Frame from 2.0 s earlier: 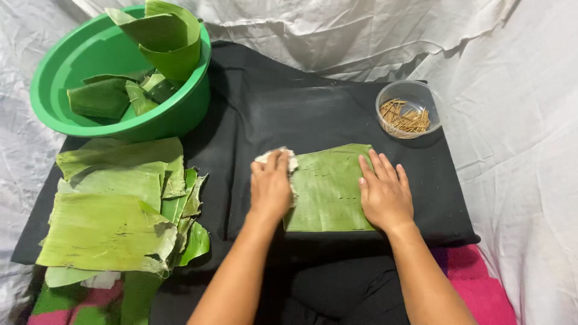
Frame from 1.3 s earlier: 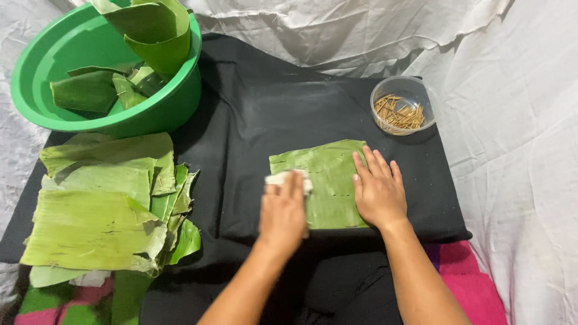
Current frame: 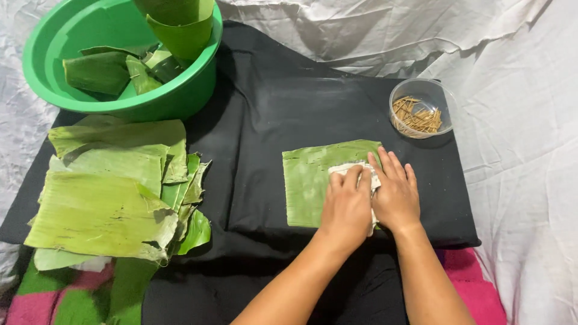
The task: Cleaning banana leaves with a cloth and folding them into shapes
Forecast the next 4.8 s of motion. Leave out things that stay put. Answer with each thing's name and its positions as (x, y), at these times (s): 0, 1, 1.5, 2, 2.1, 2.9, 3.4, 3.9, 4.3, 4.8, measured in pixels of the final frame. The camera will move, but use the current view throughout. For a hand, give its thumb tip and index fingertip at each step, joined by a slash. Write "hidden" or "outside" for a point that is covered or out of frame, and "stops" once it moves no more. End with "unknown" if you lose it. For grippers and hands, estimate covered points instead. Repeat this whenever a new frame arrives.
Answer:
rectangular banana leaf piece: (331, 185) (345, 180) (353, 144) (347, 181) stops
white checked cloth: (356, 183) (278, 178) (278, 178) (278, 178) (278, 178) (307, 148) (335, 174) (366, 164) (319, 162) (363, 158)
left hand: (362, 196)/(368, 172) (300, 162)/(295, 151) (307, 124)/(306, 124) (302, 212)/(305, 215) (309, 218)/(304, 217) (282, 166)/(289, 135) (323, 182)/(332, 164) (354, 180)/(363, 156) (311, 173)/(316, 154) (374, 176)/(369, 150)
right hand: (376, 185)/(370, 155) (368, 158)/(368, 132) (405, 126)/(412, 79) (411, 220)/(391, 204) (415, 220)/(393, 201) (371, 176)/(377, 154) (377, 175)/(378, 154) stops

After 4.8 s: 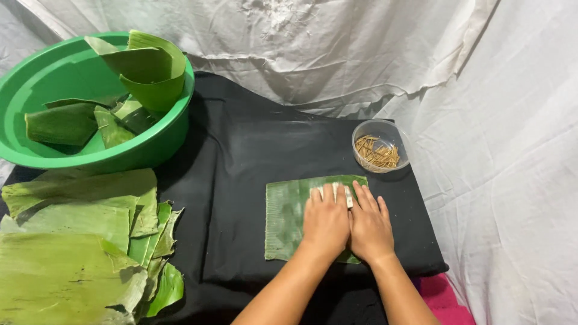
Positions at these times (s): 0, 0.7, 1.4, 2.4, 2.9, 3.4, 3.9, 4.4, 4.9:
white checked cloth: (332, 200) (308, 190) (277, 188) (283, 198) (301, 210) (323, 211) (281, 212) (332, 225) (288, 230)
left hand: (346, 211)/(339, 186) (309, 216)/(306, 172) (272, 195)/(274, 171) (282, 200)/(287, 183) (308, 216)/(312, 198) (337, 215)/(340, 200) (279, 213)/(284, 197) (339, 232)/(342, 209) (278, 234)/(279, 205)

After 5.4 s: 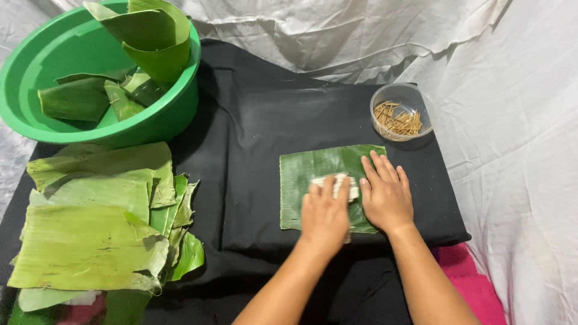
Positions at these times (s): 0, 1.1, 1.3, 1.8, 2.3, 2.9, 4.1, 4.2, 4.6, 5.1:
white checked cloth: (337, 193) (291, 189) (302, 175) (322, 176) (348, 171) (293, 168) (345, 195) (339, 197) (289, 196) (316, 210)
left hand: (339, 200)/(347, 181) (287, 189)/(289, 169) (295, 176)/(301, 157) (319, 175)/(326, 159) (345, 170)/(348, 155) (291, 163)/(293, 148) (360, 200)/(361, 180) (347, 202)/(353, 182) (281, 199)/(288, 177) (314, 227)/(328, 193)

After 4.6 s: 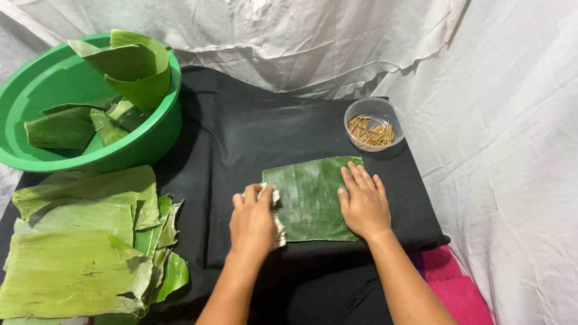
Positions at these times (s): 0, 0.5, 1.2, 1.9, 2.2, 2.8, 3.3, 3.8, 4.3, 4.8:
white checked cloth: (271, 209) (299, 222) (332, 193) (323, 207) (316, 196) (301, 196) (328, 185) (322, 183) (285, 183) (342, 171)
left hand: (263, 213)/(270, 191) (298, 238)/(309, 204) (336, 199)/(341, 183) (278, 203)/(272, 180) (278, 203)/(273, 180) (279, 204)/(273, 179) (279, 205)/(272, 181) (280, 204)/(273, 179) (277, 203)/(274, 181) (281, 203)/(273, 178)
right hand: (340, 191)/(343, 171) (341, 190)/(343, 170) (348, 195)/(344, 170) (337, 190)/(341, 175) (312, 212)/(313, 185) (301, 205)/(289, 189) (333, 187)/(313, 170) (323, 182)/(309, 174) (272, 193)/(268, 177) (342, 174)/(337, 156)

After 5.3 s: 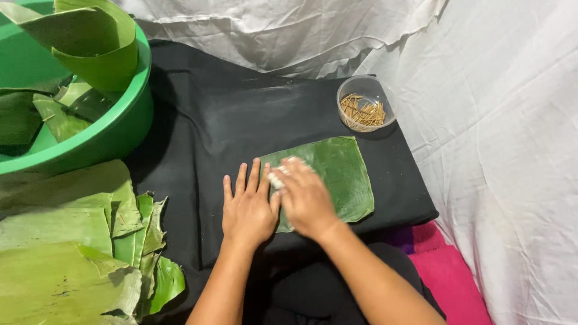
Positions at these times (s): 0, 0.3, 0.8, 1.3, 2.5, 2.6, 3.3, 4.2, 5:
white checked cloth: (284, 179) (343, 162) (282, 185) (368, 172) (270, 180) (283, 181) (273, 177) (273, 182) (278, 188)
right hand: (283, 190)/(273, 171) (345, 170)/(338, 150) (279, 199)/(265, 179) (375, 175)/(363, 155) (267, 191)/(259, 172) (281, 188)/(276, 170) (270, 188)/(261, 171) (271, 193)/(264, 171) (277, 200)/(272, 177)

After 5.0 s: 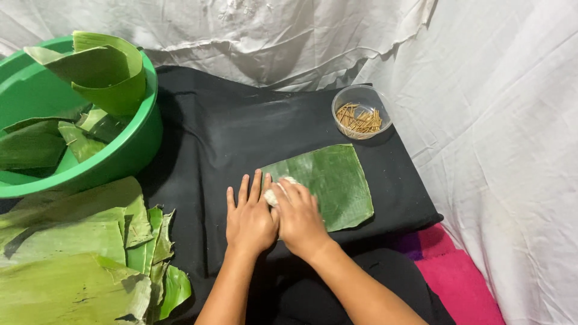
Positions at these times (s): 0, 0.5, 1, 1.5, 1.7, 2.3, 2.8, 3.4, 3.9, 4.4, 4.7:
white checked cloth: (278, 195) (358, 178) (302, 198) (327, 180) (273, 195) (329, 175) (326, 165) (280, 176) (318, 164) (333, 186) (377, 179)
right hand: (277, 207)/(272, 185) (357, 177)/(357, 161) (302, 202)/(293, 187) (323, 177)/(321, 163) (272, 202)/(268, 183) (329, 184)/(326, 168) (327, 173)/(318, 158) (282, 185)/(272, 169) (319, 170)/(313, 157) (332, 191)/(327, 177) (373, 184)/(373, 167)

